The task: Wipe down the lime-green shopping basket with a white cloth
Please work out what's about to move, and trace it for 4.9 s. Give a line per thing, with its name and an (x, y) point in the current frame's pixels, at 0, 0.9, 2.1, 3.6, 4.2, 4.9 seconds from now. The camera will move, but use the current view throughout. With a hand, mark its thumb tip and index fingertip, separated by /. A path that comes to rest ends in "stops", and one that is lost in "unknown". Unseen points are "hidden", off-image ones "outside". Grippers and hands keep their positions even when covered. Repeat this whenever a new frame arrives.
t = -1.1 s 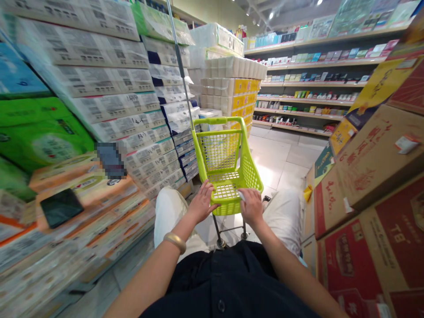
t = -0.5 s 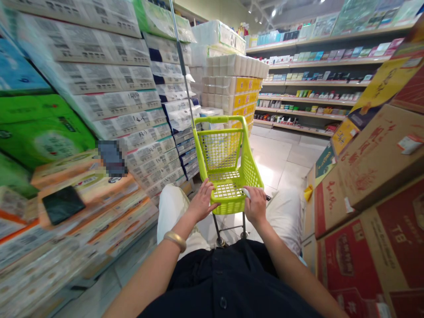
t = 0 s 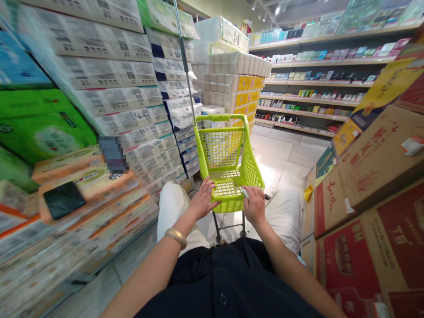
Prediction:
white cloth: (244, 193) (229, 197) (235, 197) (227, 203) (240, 208) (235, 194)
right hand: (244, 198)/(239, 188) (232, 201)/(226, 193) (234, 202)/(228, 193) (228, 213)/(217, 202) (241, 213)/(232, 202) (237, 197)/(230, 192)

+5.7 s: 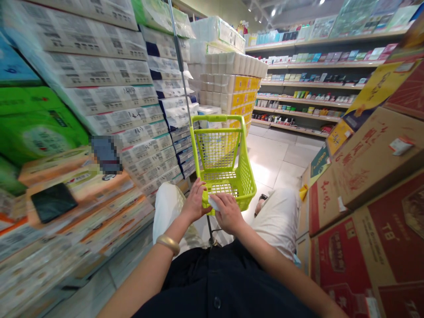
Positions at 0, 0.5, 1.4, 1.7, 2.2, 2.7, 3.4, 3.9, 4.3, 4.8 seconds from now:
lime-green shopping basket cart: (221, 166) (221, 166) (227, 167) (231, 167) (224, 168) (219, 168) stops
white cloth: (213, 202) (240, 196) (233, 191) (219, 201) (216, 198) (210, 204) (218, 191) (216, 196) (221, 187) (215, 196)
left hand: (210, 206)/(208, 192) (211, 206)/(208, 192) (217, 211)/(217, 203) (217, 209)/(214, 203) (214, 211)/(211, 204) (210, 209)/(210, 206) stops
right hand: (217, 210)/(211, 196) (241, 198)/(237, 194) (237, 195)/(228, 188) (222, 204)/(215, 199) (218, 203)/(212, 198) (210, 205)/(206, 201) (214, 195)/(213, 192) (214, 196)/(212, 194) (217, 190)/(216, 189) (213, 196)/(212, 195)

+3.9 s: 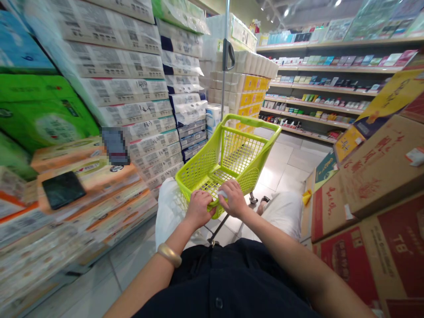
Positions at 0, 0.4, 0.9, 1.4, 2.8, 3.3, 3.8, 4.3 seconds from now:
white cloth: (222, 194) (227, 186) (221, 194) (219, 197) (222, 192) (223, 192) (236, 177) (226, 178)
left hand: (214, 207)/(214, 206) (214, 207)/(213, 206) (214, 207)/(213, 205) (215, 206)/(213, 205) (214, 206)/(213, 205) (214, 206)/(213, 206) (217, 202)/(211, 204) (202, 194)/(203, 191)
right hand: (220, 195)/(218, 193) (223, 189)/(222, 188) (219, 195)/(217, 193) (219, 196)/(217, 193) (221, 194)/(218, 191) (222, 192)/(219, 190) (233, 176)/(233, 176) (224, 177)/(224, 177)

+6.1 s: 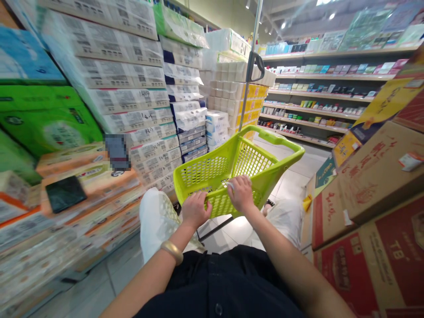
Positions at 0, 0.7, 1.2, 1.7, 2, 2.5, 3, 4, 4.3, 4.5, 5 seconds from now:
white cloth: (229, 186) (215, 192) (212, 194) (214, 193) (222, 190) (219, 193) (216, 194) (219, 195) (232, 187) (222, 192) (218, 194)
right hand: (230, 184)/(229, 184) (216, 193)/(214, 191) (213, 194)/(211, 192) (215, 193)/(214, 191) (222, 190)/(220, 188) (220, 192)/(219, 190) (218, 192)/(217, 191) (218, 193)/(217, 192) (229, 186)/(228, 187) (222, 191)/(221, 191) (218, 192)/(217, 191)

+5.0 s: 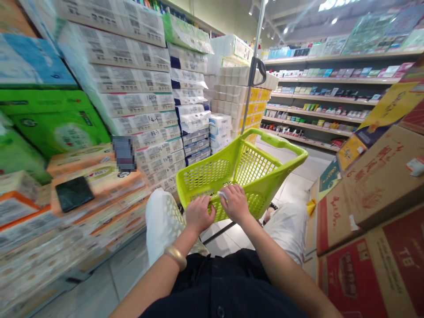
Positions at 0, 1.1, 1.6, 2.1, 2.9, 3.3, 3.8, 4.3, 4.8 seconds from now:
white cloth: (222, 195) (232, 195) (222, 200) (216, 203) (244, 193) (229, 201) (241, 194) (251, 193) (267, 187)
left hand: (211, 205)/(211, 202) (210, 205)/(210, 201) (210, 204)/(210, 200) (210, 205)/(210, 203) (210, 206)/(211, 202) (210, 206)/(211, 202) (209, 206)/(210, 202) (208, 205)/(210, 200) (223, 199)/(222, 184)
right hand: (222, 194)/(221, 193) (235, 198)/(231, 194) (228, 203)/(220, 201) (219, 208)/(212, 205) (240, 198)/(237, 193) (230, 203)/(224, 201) (242, 199)/(237, 195) (250, 196)/(246, 191) (261, 189)/(263, 183)

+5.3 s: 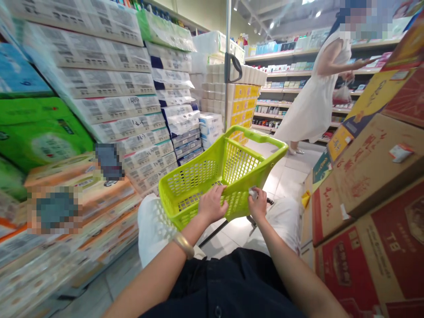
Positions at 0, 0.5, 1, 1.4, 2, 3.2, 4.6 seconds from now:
white cloth: (253, 193) (256, 182) (245, 190) (233, 188) (247, 176) (247, 177) (288, 163)
left hand: (225, 201)/(227, 188) (224, 204)/(226, 190) (223, 204)/(226, 190) (223, 205)/(225, 191) (223, 206)/(226, 190) (223, 204)/(227, 189) (210, 196)/(217, 182)
right hand: (252, 196)/(252, 190) (254, 184)/(258, 179) (244, 191)/(241, 184) (234, 189)/(230, 185) (245, 180)/(241, 176) (245, 178)/(243, 175) (286, 162)/(283, 161)

